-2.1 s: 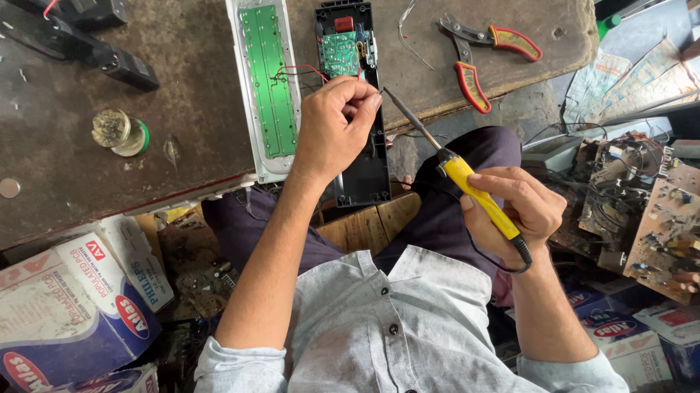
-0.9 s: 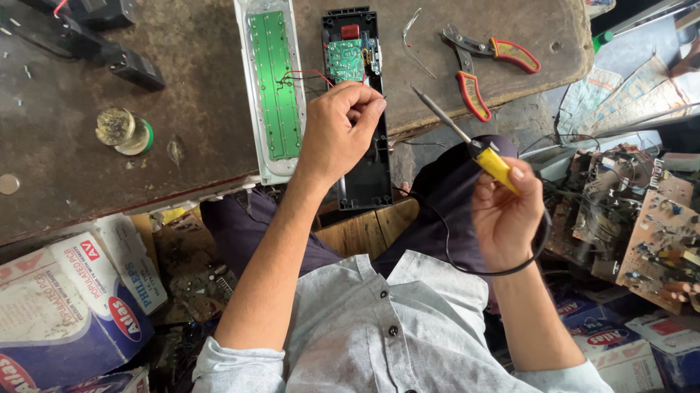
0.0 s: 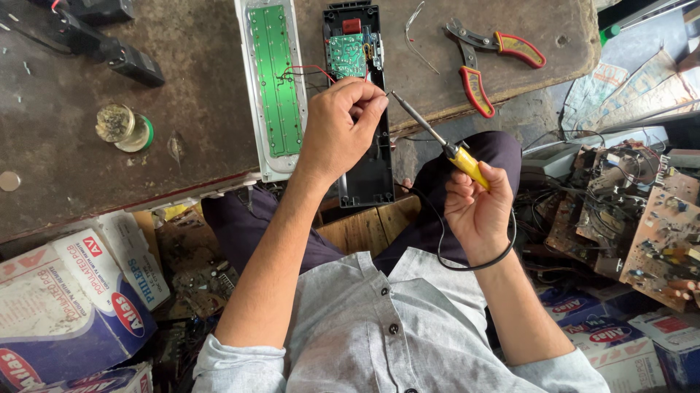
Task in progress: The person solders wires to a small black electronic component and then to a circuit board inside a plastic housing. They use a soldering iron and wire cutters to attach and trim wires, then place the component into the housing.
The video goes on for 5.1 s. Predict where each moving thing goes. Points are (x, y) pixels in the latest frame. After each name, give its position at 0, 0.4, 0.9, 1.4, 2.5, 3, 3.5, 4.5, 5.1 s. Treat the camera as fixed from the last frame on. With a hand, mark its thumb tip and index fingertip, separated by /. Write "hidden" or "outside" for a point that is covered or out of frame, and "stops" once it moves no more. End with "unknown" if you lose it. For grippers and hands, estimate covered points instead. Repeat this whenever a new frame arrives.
yellow soldering iron: (464, 160) (532, 150) (503, 148) (499, 142) (484, 175) (473, 174) (473, 173) (512, 166) (523, 166)
left hand: (383, 99)/(382, 99) (390, 101)/(386, 98) (395, 106)/(390, 99) (395, 106)/(390, 97) (393, 104)/(390, 98) (393, 104)/(389, 102) (392, 104)/(388, 102) (392, 104)/(387, 99) (374, 87)/(352, 71)
right hand: (484, 157)/(460, 152) (551, 166)/(551, 163) (517, 159)/(520, 154) (515, 154)/(515, 147) (498, 194)/(507, 180) (485, 192)/(492, 176) (483, 192)/(492, 177) (524, 187)/(530, 177) (535, 190)/(539, 180)

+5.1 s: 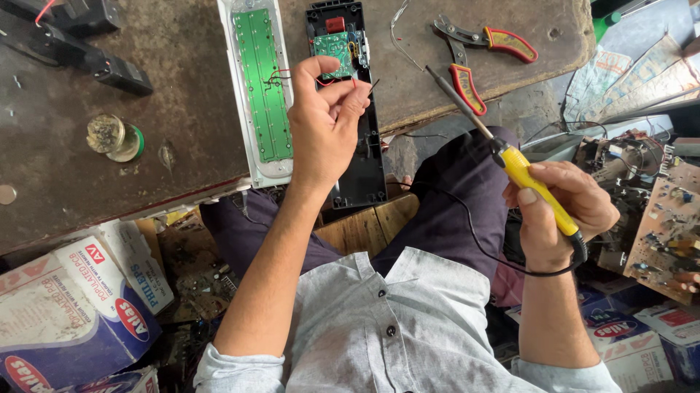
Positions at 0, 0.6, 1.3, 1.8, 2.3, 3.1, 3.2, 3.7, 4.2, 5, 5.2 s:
yellow soldering iron: (514, 163) (469, 162) (452, 152) (490, 147) (530, 140) (556, 136) (555, 137) (555, 136) (588, 145) (599, 144) (587, 125)
small black battery block: (124, 75) (124, 75) (124, 75) (124, 75) (124, 75) (125, 78) (120, 73) (352, 108) (375, 98) stops
silver solder wire piece: (394, 39) (394, 39) (394, 39) (394, 39) (394, 39) (394, 39) (394, 39) (394, 39) (394, 39) (222, 65) (152, 76)
black plastic housing with circuit board: (348, 104) (348, 104) (348, 104) (348, 104) (332, 104) (314, 75) stops
thin red lead wire: (354, 83) (360, 79) (363, 80) (360, 78) (302, 53) stops
left hand: (363, 87)/(341, 71) (360, 86)/(361, 81) (362, 86)/(364, 85) (363, 84)/(361, 74) (357, 194)/(341, 187) (156, 90)/(111, 55) (154, 86)/(116, 56) (377, 122)/(353, 87) (369, 36)/(371, 16) unknown
right hand: (526, 187)/(531, 176) (483, 182)/(491, 166) (467, 172)/(472, 153) (500, 164)/(510, 151) (542, 167)/(554, 161) (569, 164)/(588, 147) (568, 168)/(588, 153) (566, 172)/(585, 158) (602, 175)/(616, 165) (613, 175)/(629, 163) (601, 159)/(604, 144)

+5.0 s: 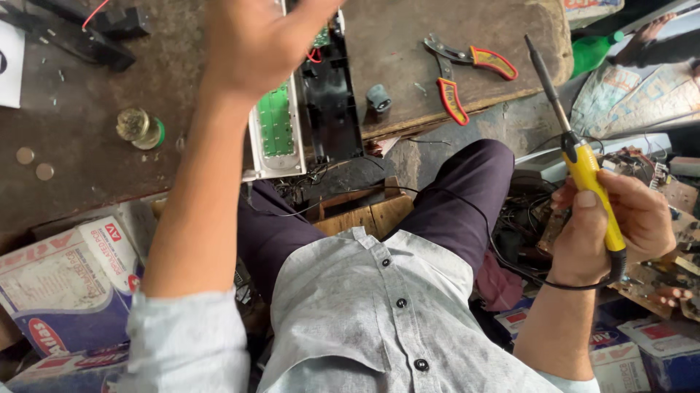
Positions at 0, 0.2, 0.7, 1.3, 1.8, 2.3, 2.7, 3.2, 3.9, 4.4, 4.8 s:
yellow soldering iron: (581, 164) (574, 145) (514, 11) (584, 123) (519, 180) (527, 176) (526, 173) (502, 178) (488, 181) stops
silver solder wire piece: (226, 68) (167, 74) (108, 137) (238, 128) (366, 119) (394, 109) hidden hidden hidden hidden hidden
right hand: (590, 194)/(608, 183) (584, 178)/(590, 164) (578, 144)/(566, 141) (600, 164)/(586, 146) (536, 207)/(542, 193) (545, 208)/(549, 192) (546, 199)/(548, 187) (527, 195)/(524, 189) (514, 194)/(510, 186) (511, 193)/(508, 183) (507, 196)/(504, 187)

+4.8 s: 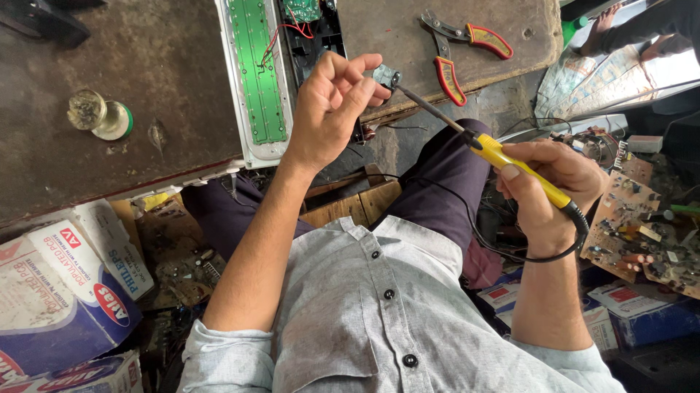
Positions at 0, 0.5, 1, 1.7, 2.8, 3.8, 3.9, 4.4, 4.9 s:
left hand: (367, 82)/(360, 82) (357, 61)/(344, 45) (386, 89)/(383, 60) (390, 97)/(383, 72) stops
right hand: (513, 164)/(508, 155) (521, 163)/(517, 152) (523, 163)/(518, 155) (529, 164)/(522, 156) stops

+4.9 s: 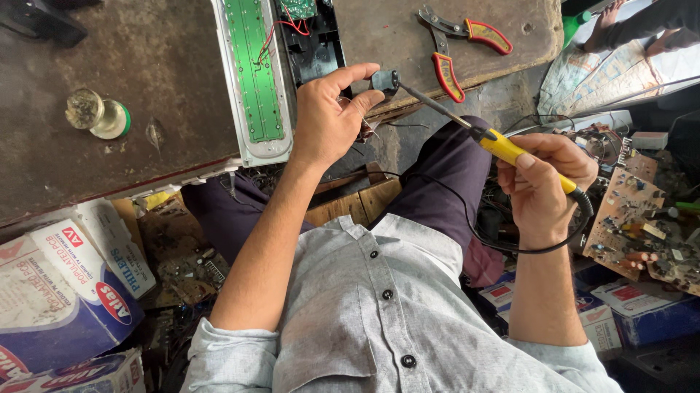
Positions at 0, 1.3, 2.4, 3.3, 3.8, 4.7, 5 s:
yellow soldering iron: (494, 143) (495, 144) (511, 137) (496, 134) (490, 132) stops
left hand: (381, 94)/(376, 68) (382, 94)/(376, 68) (356, 86)/(354, 89) (361, 71)/(359, 81) stops
right hand: (528, 156)/(516, 149) (528, 158)/(518, 149) (543, 152)/(531, 145) (529, 148)/(518, 140) (523, 146)/(512, 138) stops

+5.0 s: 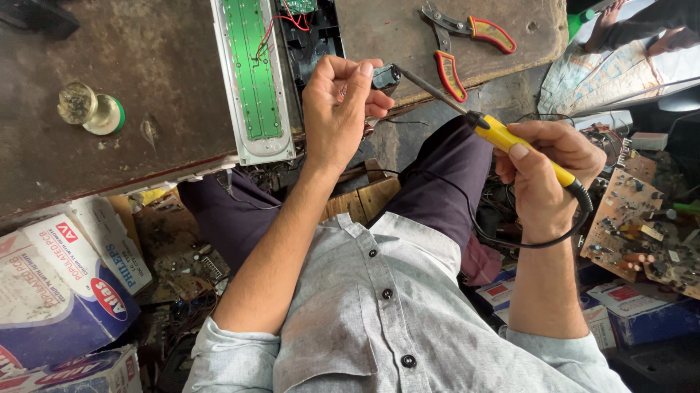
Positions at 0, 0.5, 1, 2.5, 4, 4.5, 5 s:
yellow soldering iron: (489, 130) (488, 134) (494, 130) (483, 155) stops
right hand: (520, 145)/(514, 137) (512, 151)/(509, 142) (517, 149)/(514, 140) (499, 170)/(504, 159) stops

